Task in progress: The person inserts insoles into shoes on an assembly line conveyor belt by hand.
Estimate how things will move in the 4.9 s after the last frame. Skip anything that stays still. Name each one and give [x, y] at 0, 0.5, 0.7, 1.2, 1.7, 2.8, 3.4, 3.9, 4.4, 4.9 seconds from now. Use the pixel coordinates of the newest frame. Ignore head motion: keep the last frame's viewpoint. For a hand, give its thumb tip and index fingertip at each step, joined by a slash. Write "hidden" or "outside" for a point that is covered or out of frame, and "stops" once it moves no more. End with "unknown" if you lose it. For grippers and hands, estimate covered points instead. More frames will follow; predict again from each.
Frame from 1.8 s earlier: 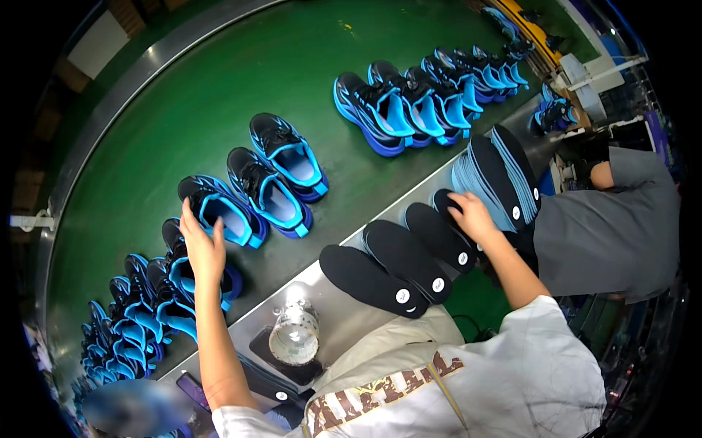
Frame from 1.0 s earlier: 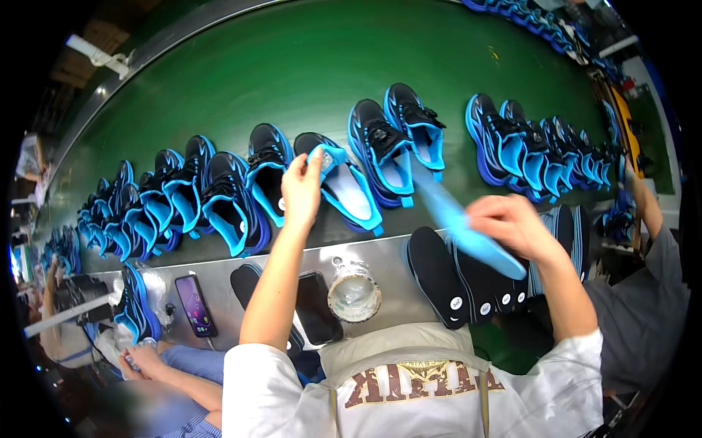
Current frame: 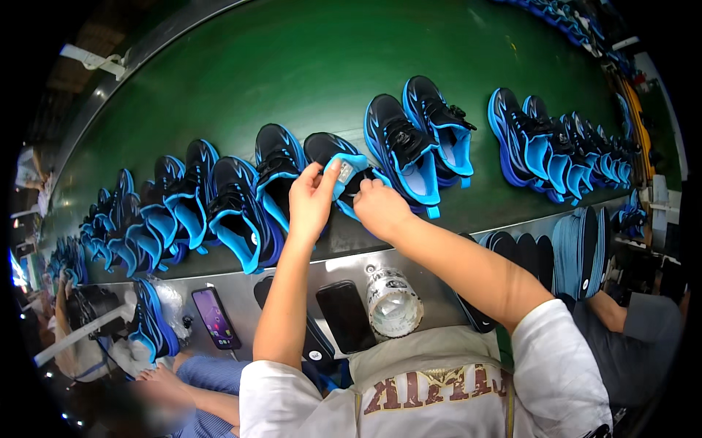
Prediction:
black and blue sneaker: [342, 170] [340, 180] [342, 183] [351, 189] [331, 176] [321, 171] stops
black and blue sneaker: [400, 151] [400, 151] [400, 151] [400, 151] [400, 151] [417, 160] [406, 164] [462, 183] [464, 193] [459, 194]
black insole with blue underside: [353, 192] [350, 197] [352, 198] [378, 212] [335, 190] [339, 183] stops
black insole with blue underside: hidden hidden hidden hidden hidden [551, 149] [422, 174] [491, 198] [578, 217] hidden
left hand: [335, 164]/[333, 183] [331, 171]/[323, 176] [335, 172]/[323, 159] [358, 195]/[355, 184] [306, 164]/[307, 154] [421, 133]/[403, 126] [409, 141]/[399, 159] [456, 175]/[444, 170] [449, 174]/[439, 168] [414, 112]/[401, 123]
right hand: [365, 213]/[367, 208] [373, 220]/[371, 211] [374, 228]/[378, 216] [402, 260]/[408, 248] [410, 246]/[412, 231] [565, 213]/[567, 197] [434, 197]/[434, 190] [497, 221]/[502, 216] [574, 268]/[583, 249] [512, 307]/[524, 292]

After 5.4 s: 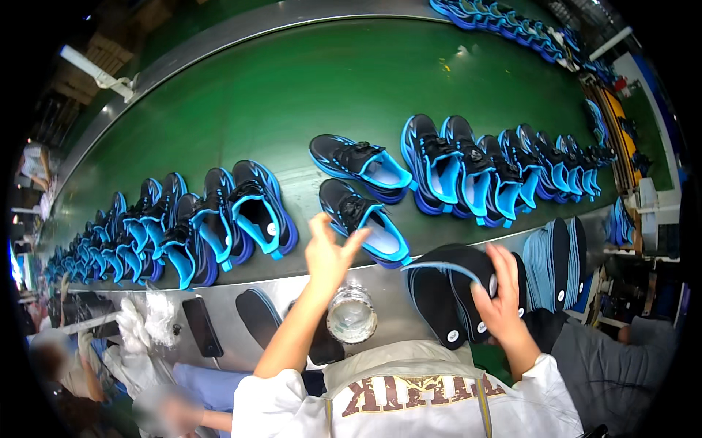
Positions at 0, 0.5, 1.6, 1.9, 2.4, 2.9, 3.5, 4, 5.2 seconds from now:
black and blue sneaker: [365, 223] [336, 209] [329, 202] [327, 201] [335, 209] stops
black and blue sneaker: [361, 168] [361, 168] [361, 168] [361, 168] [361, 168] [361, 168] [361, 168] [357, 168] [388, 195]
black insole with blue underside: [452, 266] [365, 211] [344, 213] [342, 212] [347, 217] [349, 218] [343, 218] [336, 220] [336, 220]
left hand: [349, 224]/[330, 220] [325, 181]/[312, 174] [319, 189]/[318, 202] [319, 190]/[316, 210] [320, 189]/[318, 210] [323, 191]/[299, 181] [325, 205]/[312, 192] [361, 168]/[334, 147] [389, 174]/[373, 188]
right hand: [468, 290]/[481, 259] [403, 249]/[393, 220] [351, 234]/[354, 220] [351, 231]/[350, 226] [361, 230]/[359, 223] [356, 256]/[362, 231] [371, 257]/[359, 235] [411, 219]/[416, 195] [428, 225]/[427, 225]

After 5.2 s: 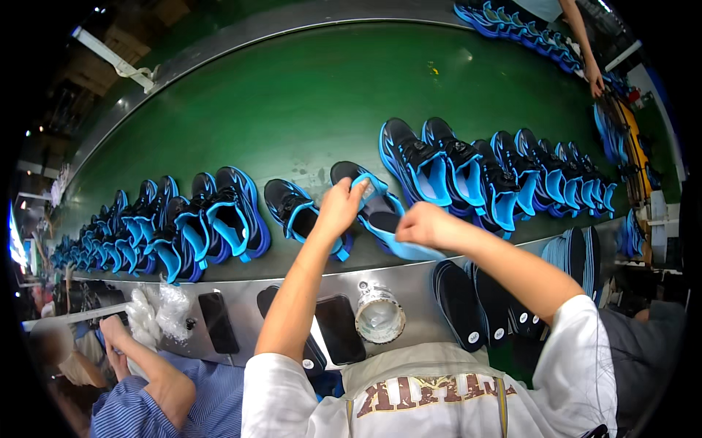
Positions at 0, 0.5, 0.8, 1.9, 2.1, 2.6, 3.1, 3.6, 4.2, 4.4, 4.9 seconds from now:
black and blue sneaker: [370, 203] [370, 199] [368, 198] [370, 203] [373, 208] [355, 190] stops
black and blue sneaker: [415, 164] [415, 164] [415, 164] [415, 164] [415, 164] [415, 164] [409, 172] [418, 191] [432, 204] [426, 202] [424, 200]
black and blue sneaker: [455, 164] [455, 164] [455, 164] [455, 164] [455, 164] [455, 164] [467, 174] stops
black insole with blue underside: [400, 235] [381, 212] [376, 212] [385, 216] [395, 228] [361, 201] stops
black insole with blue underside: hidden hidden hidden hidden hidden hidden hidden [531, 284] [561, 253] [479, 223] [438, 212]
left hand: [365, 181]/[350, 195] [366, 182]/[362, 196] [363, 182]/[363, 200] [372, 208]/[359, 192] [375, 220]/[370, 212] [354, 165]/[349, 178] [407, 154]/[389, 142] [408, 159]/[392, 166] [427, 176]/[406, 188] [425, 176]/[406, 192] [429, 178]/[408, 195]
right hand: [401, 236]/[402, 235] [395, 238]/[402, 228] [385, 224]/[386, 219] [399, 252]/[404, 244] [410, 265]/[414, 258] [456, 217]/[462, 197] [488, 222]/[491, 207] [530, 314]/[535, 301] [564, 281]/[572, 268] [507, 249]/[508, 241] [451, 235]/[453, 224]

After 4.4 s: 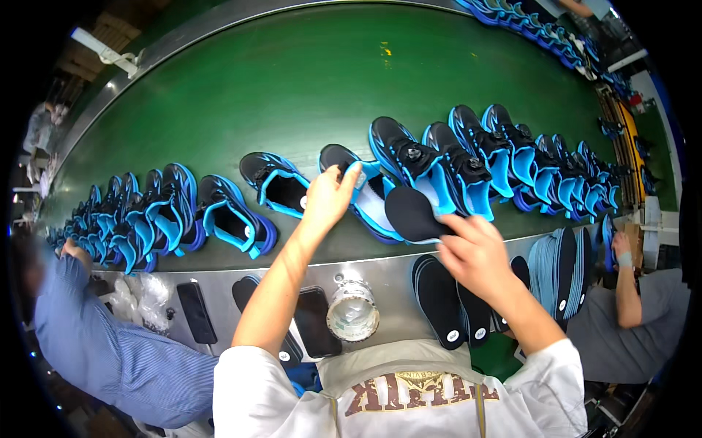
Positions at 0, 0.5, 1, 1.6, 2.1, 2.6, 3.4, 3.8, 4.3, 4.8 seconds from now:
black insole with blue underside: [422, 219] [381, 204] [372, 201] [370, 204] [376, 205] [369, 209] [375, 209] stops
black insole with blue underside: hidden hidden hidden hidden hidden [546, 270] [536, 281] [572, 264] [486, 221] [414, 180]
left hand: [359, 167]/[342, 184] [363, 169]/[343, 187] [361, 169]/[348, 185] [355, 171]/[338, 169] [362, 191]/[355, 178] [338, 193]/[339, 188] [340, 182]/[333, 187] [350, 181]/[340, 213] [411, 146]/[394, 143] [412, 144]/[394, 150]
right hand: [451, 252]/[451, 243] [391, 230]/[395, 219] [378, 216]/[379, 210] [389, 221]/[384, 215] [389, 242]/[393, 227] [416, 261]/[419, 247] [532, 300]/[542, 283] [571, 275]/[572, 262] [487, 222]/[482, 228] [425, 200]/[427, 197]

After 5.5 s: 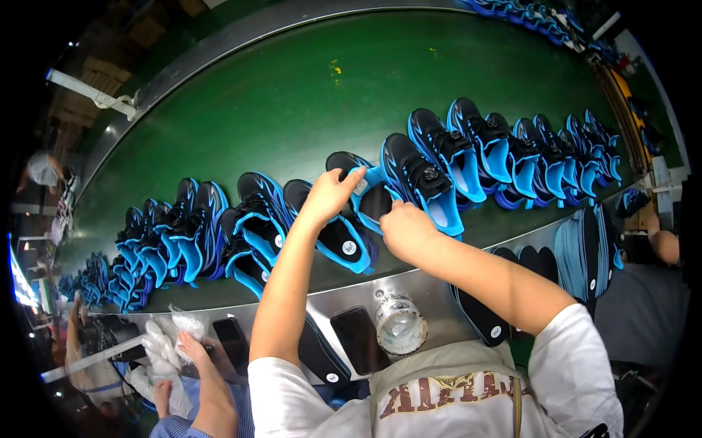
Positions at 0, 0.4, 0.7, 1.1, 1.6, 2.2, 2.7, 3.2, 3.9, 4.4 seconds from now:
black and blue sneaker: [420, 184] [420, 184] [420, 184] [420, 184] [420, 184] [420, 184] [420, 184] [420, 184] [439, 196] [441, 195]
black and blue sneaker: [446, 154] [446, 154] [446, 154] [446, 154] [446, 154] [446, 154] [446, 154] [442, 160] [483, 159] [483, 159]
black and blue sneaker: [479, 142] [479, 142] [479, 142] [479, 142] [479, 142] [479, 142] [481, 164] [511, 146] stops
black insole with blue underside: [376, 205] [374, 204] [374, 207] [379, 210] [386, 217] [373, 205] [378, 211] stops
black insole with blue underside: hidden hidden hidden hidden hidden hidden hidden hidden [565, 262] [585, 253]
left hand: [362, 172]/[342, 182] [365, 174]/[344, 187] [363, 173]/[338, 172] [359, 196]/[353, 185] [358, 198]/[355, 192] [336, 177]/[333, 177] [451, 316]/[445, 308] [452, 312]/[453, 301] [420, 154]/[412, 164] [432, 172]/[414, 160]
right hand: [392, 234]/[395, 228] [381, 220]/[383, 216] [400, 232]/[395, 223] [394, 228]/[389, 219] [384, 252]/[398, 235] [461, 240]/[459, 220] [496, 202]/[501, 195] [475, 208]/[474, 188] [548, 286]/[554, 262] [587, 272]/[596, 252]

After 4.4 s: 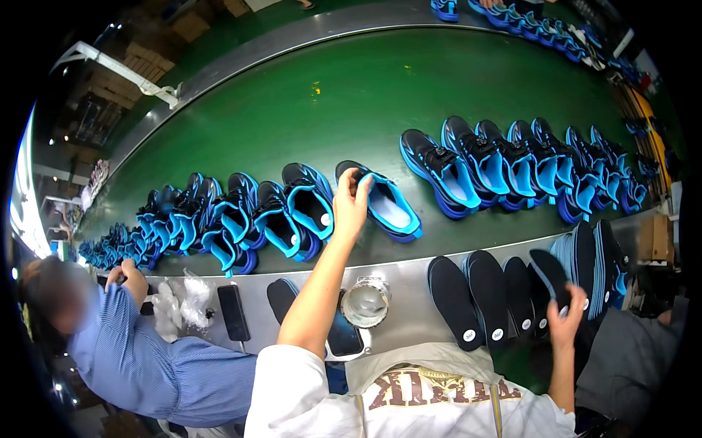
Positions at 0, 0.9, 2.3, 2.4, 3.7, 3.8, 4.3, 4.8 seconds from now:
black and blue sneaker: [381, 203] [388, 189] [400, 192] [400, 192] [396, 194] [398, 193] [426, 179] [394, 204]
black insole with blue underside: [552, 279] [400, 194] [414, 201] [416, 198] [413, 207] [412, 203] [440, 195] [413, 195]
left hand: [370, 181]/[357, 170] [385, 172]/[387, 175] [396, 175]/[391, 175] [402, 176]/[393, 172] [398, 214]/[390, 200] [392, 206]/[385, 197] [420, 209]/[429, 203] [393, 228]/[389, 225]
right hand: [553, 302]/[566, 280] [411, 215]/[414, 208] [427, 225]/[422, 221] [417, 218]/[408, 209] [440, 261]/[443, 253] [434, 255]/[438, 247] [445, 247]/[450, 228] [565, 302]/[572, 286]

